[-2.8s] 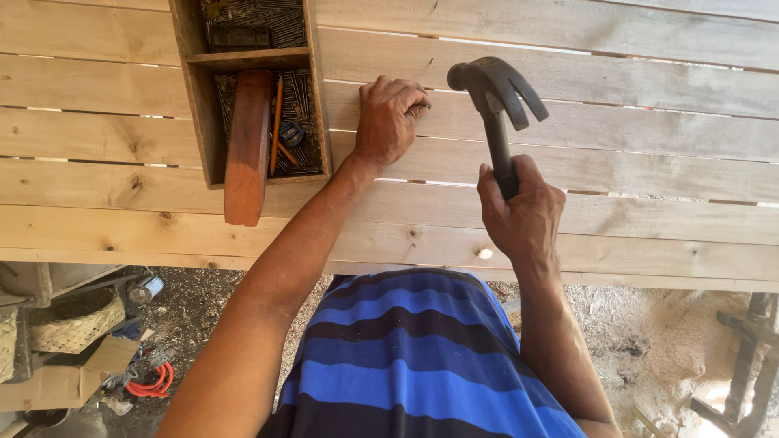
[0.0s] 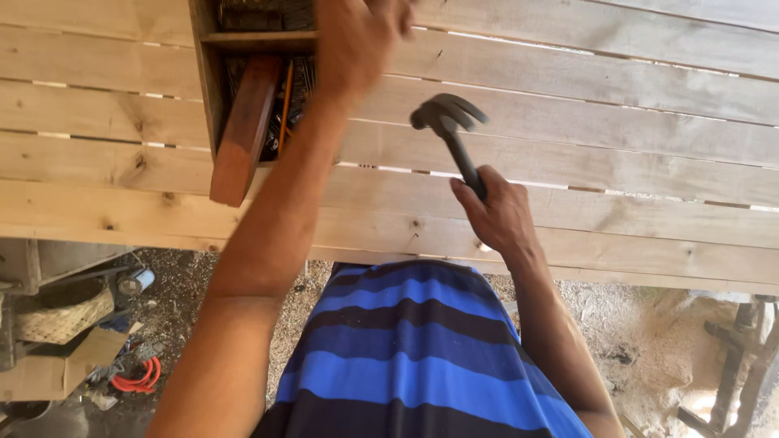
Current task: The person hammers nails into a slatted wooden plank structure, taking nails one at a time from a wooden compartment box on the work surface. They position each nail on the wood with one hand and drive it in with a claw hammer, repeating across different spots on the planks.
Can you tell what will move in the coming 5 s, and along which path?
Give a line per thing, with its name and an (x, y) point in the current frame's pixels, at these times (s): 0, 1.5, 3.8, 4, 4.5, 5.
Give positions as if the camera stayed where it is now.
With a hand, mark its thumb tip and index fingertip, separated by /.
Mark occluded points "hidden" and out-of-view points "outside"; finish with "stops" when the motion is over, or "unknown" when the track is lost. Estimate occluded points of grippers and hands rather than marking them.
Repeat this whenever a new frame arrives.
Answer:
claw hammer: (452, 136) (469, 174) (462, 132) (490, 172) (489, 198) (475, 217)
thin metal nail: hidden hidden hidden (410, 175) (414, 190) (416, 189)
left hand: outside (428, 149)/(429, 141) unknown
right hand: (455, 182)/(474, 197) (464, 210)/(478, 226) (455, 179)/(474, 198) (476, 217)/(495, 236) (490, 242)/(491, 261) (478, 262)/(488, 277)

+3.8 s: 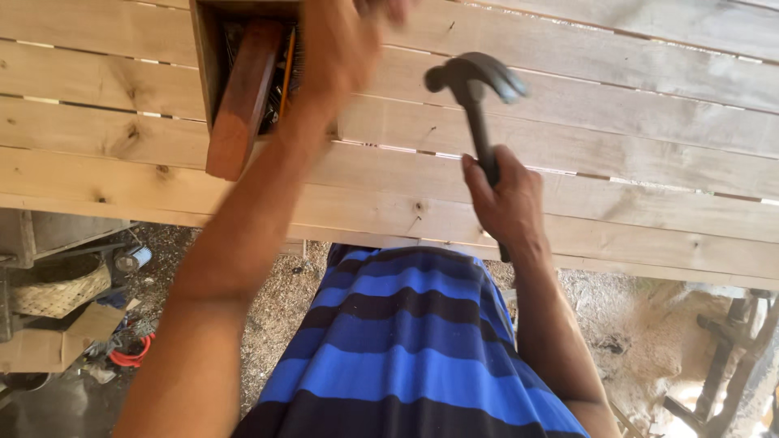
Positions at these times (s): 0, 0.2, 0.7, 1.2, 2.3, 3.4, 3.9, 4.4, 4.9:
claw hammer: (475, 109) (503, 154) (501, 180) (485, 200) (458, 162) (557, 218) (602, 240) (483, 224) (496, 200)
reddish-brown wooden wedge block: (243, 101) (243, 101) (243, 101) (243, 101) hidden (431, 176) (426, 176) (414, 170) (413, 166)
thin metal nail: hidden (418, 154) (421, 171) (423, 171) (423, 177) hidden hidden hidden hidden
right hand: (465, 160)/(484, 180) (486, 200)/(504, 221) (500, 226)/(499, 246) (485, 247)/(494, 263) (462, 197)/(477, 219) (542, 291)/(534, 302) (564, 309)/(551, 299) (494, 278)/(519, 277) (517, 266)/(534, 277)

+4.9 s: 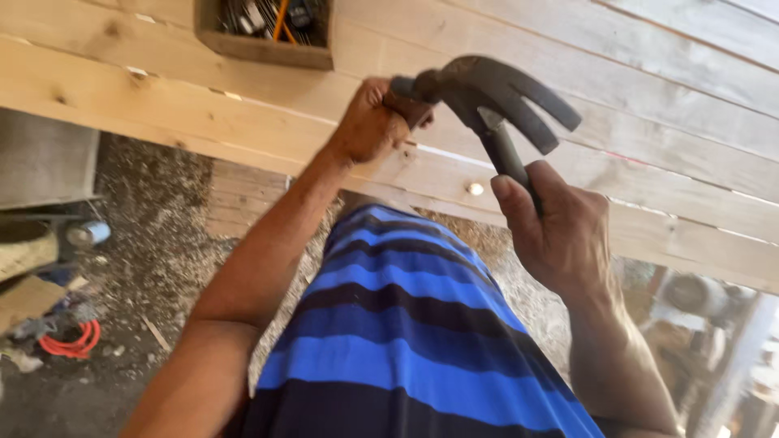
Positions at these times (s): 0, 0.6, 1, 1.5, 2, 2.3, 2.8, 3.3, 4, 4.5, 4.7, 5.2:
claw hammer: (491, 119) (445, 184) (453, 178) (442, 175) (563, 134) (487, 151) (455, 144) (443, 146) (455, 145) (494, 112) (527, 79) (470, 93)
reddish-brown wooden wedge block: (408, 103) (415, 94) (416, 95) (361, 98) (386, 122) (401, 131) (380, 127) (359, 108) outside (424, 55) (415, 68) (399, 93)
left hand: (398, 130)/(425, 119) (402, 126)/(432, 109) (402, 125)/(428, 114) (375, 136)/(391, 115) (396, 146)/(412, 134) (406, 148)/(418, 139) (385, 148)/(409, 137) (372, 137)/(393, 114) (420, 34)/(448, 12) (417, 84)/(442, 63) (411, 91)/(436, 72) (411, 96)/(427, 85)
right hand: (507, 186)/(523, 208) (462, 225)/(474, 232) (463, 214)/(477, 219) (450, 205)/(467, 226) (552, 198)/(529, 220) (483, 185)/(484, 206) (460, 175)/(466, 185) (450, 172)/(463, 188) (456, 177)/(474, 195) (489, 146)/(494, 167) (539, 125)/(515, 161) (485, 129)/(479, 149)

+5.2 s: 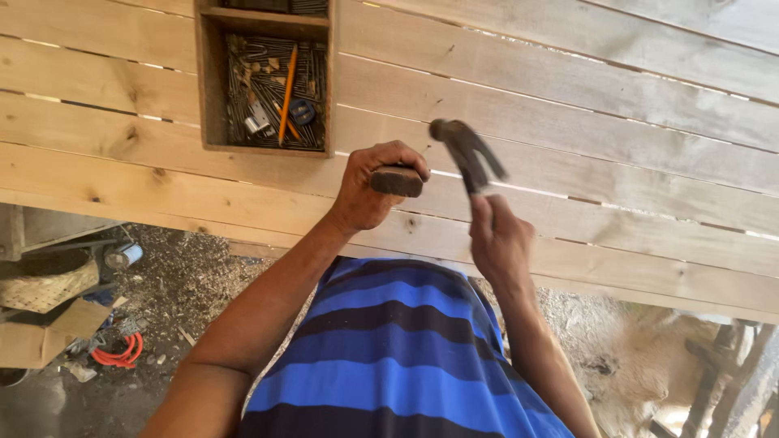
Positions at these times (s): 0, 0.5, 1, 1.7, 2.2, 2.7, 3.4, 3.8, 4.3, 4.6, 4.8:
claw hammer: (469, 161) (457, 164) (451, 172) (563, 134) (576, 141) (591, 149) (663, 167) (598, 126) (547, 128) (516, 107) (490, 113)
reddish-brown wooden wedge block: (397, 181) (378, 162) (377, 136) (439, 84) (419, 90) (420, 104) (426, 122) (420, 121) stops
left hand: (409, 181)/(423, 175) (391, 184)/(410, 163) (388, 166)/(412, 144) (425, 116)/(453, 100) (417, 124)/(441, 106) (413, 127)/(437, 116) (418, 132)/(439, 124) (415, 135)/(435, 122) (418, 127)/(435, 122) (426, 119)/(434, 122) (422, 127)/(436, 123)
right hand: (483, 199)/(480, 212) (471, 201)/(472, 215) (465, 201)/(471, 220) (567, 199)/(534, 225) (584, 210)/(548, 234) (582, 209)/(540, 223) (558, 202)/(538, 207) (547, 168)/(521, 185) (525, 166)/(510, 170) (508, 153)/(504, 176) (492, 151)/(492, 171)

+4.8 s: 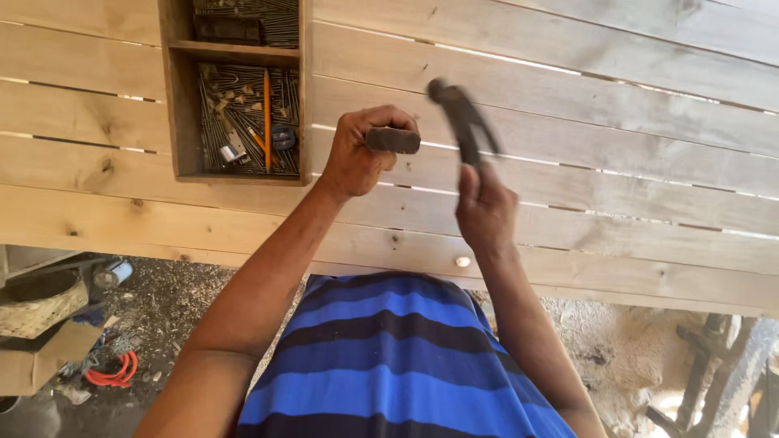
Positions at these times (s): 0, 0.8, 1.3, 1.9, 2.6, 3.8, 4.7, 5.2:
claw hammer: (465, 128) (443, 187) (446, 190) (563, 117) (668, 106) (618, 76) (449, 98) (490, 27)
reddish-brown wooden wedge block: (392, 140) (363, 113) (423, 35) (428, 38) (418, 72) (395, 78) (378, 19) outside
left hand: (397, 147)/(410, 144) (390, 133)/(405, 121) (414, 70)/(440, 50) (416, 74)/(447, 46) (406, 96)/(434, 81) (396, 100)/(419, 79) (399, 58)/(418, 31) unknown
right hand: (469, 166)/(471, 184) (447, 217)/(460, 232) (450, 220)/(461, 238) (561, 184)/(534, 213) (647, 196)/(569, 208) (557, 121)/(525, 134) (441, 145)/(467, 154) (475, 79)/(487, 98)

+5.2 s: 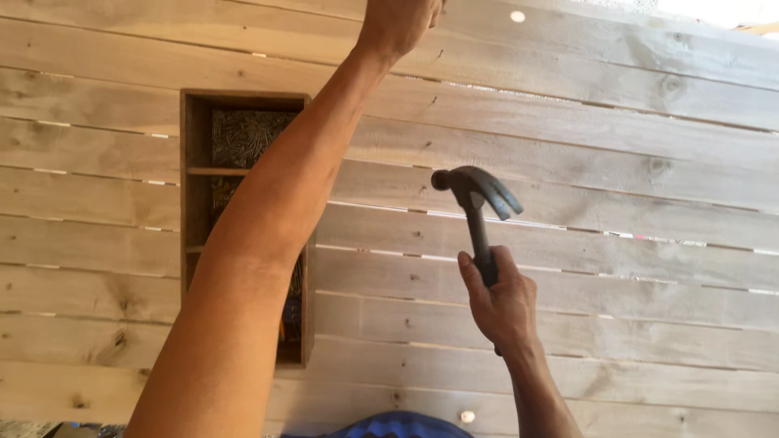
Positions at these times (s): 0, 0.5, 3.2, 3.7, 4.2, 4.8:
claw hammer: (475, 209) (538, 61) (464, 71) (467, 75) (486, 113) (489, 114)
reddish-brown wooden wedge block: (419, 97) outside hidden (444, 6) (452, 29) (427, 40)
right hand: (464, 256)/(477, 268) (509, 134)/(524, 156) (473, 116)/(487, 123) (473, 125)/(487, 128) (480, 164)/(491, 170) (479, 163)/(490, 170)

